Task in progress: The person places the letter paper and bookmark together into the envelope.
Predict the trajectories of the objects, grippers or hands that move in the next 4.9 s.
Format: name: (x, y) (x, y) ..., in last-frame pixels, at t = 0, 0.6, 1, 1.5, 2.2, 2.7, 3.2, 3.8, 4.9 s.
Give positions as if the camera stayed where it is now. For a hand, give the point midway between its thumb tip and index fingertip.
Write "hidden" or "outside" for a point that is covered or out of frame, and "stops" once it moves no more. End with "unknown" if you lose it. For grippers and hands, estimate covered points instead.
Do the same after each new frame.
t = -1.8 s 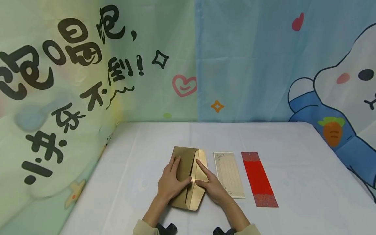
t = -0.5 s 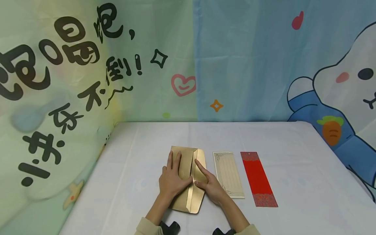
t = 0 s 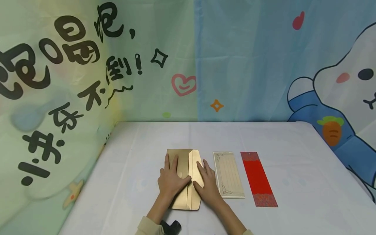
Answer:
cream letter paper: (229, 175) (229, 175) (229, 175) (228, 174) (226, 174) (226, 172) (226, 172) (221, 174) (198, 180)

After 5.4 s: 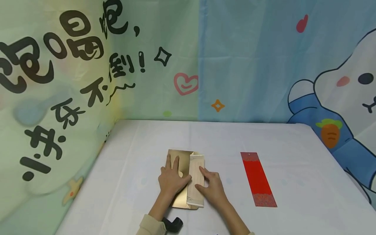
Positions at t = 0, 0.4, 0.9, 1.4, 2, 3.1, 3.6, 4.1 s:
right hand: (205, 173) (202, 174) (200, 175) (199, 177) (201, 178) (198, 176) stops

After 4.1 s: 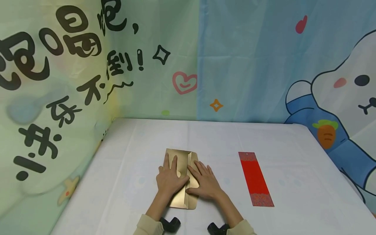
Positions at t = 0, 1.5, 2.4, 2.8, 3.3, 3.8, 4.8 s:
red bookmark: (256, 178) (256, 178) (256, 178) (256, 179) (256, 179) (253, 179) (242, 180)
right hand: (195, 175) (224, 164) (257, 171) (256, 172) (255, 171) (253, 172) (248, 170)

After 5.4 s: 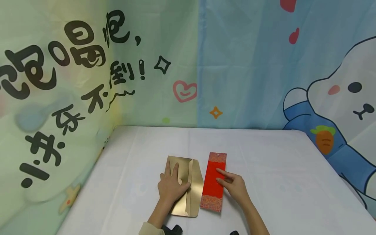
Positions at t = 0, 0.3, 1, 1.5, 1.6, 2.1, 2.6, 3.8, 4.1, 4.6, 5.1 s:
red bookmark: (214, 181) (204, 184) (200, 187) (199, 186) (199, 186) (197, 186) (196, 187) (194, 187) stops
right hand: (223, 172) (213, 174) (208, 177) (208, 175) (208, 175) (206, 176) (203, 177) (202, 182) (200, 183) (207, 181) (205, 182)

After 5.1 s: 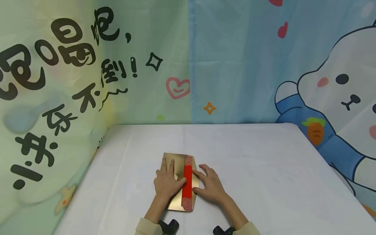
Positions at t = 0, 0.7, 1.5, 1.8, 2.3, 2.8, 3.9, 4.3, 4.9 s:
right hand: (200, 176) (197, 176) (196, 176) (194, 175) stops

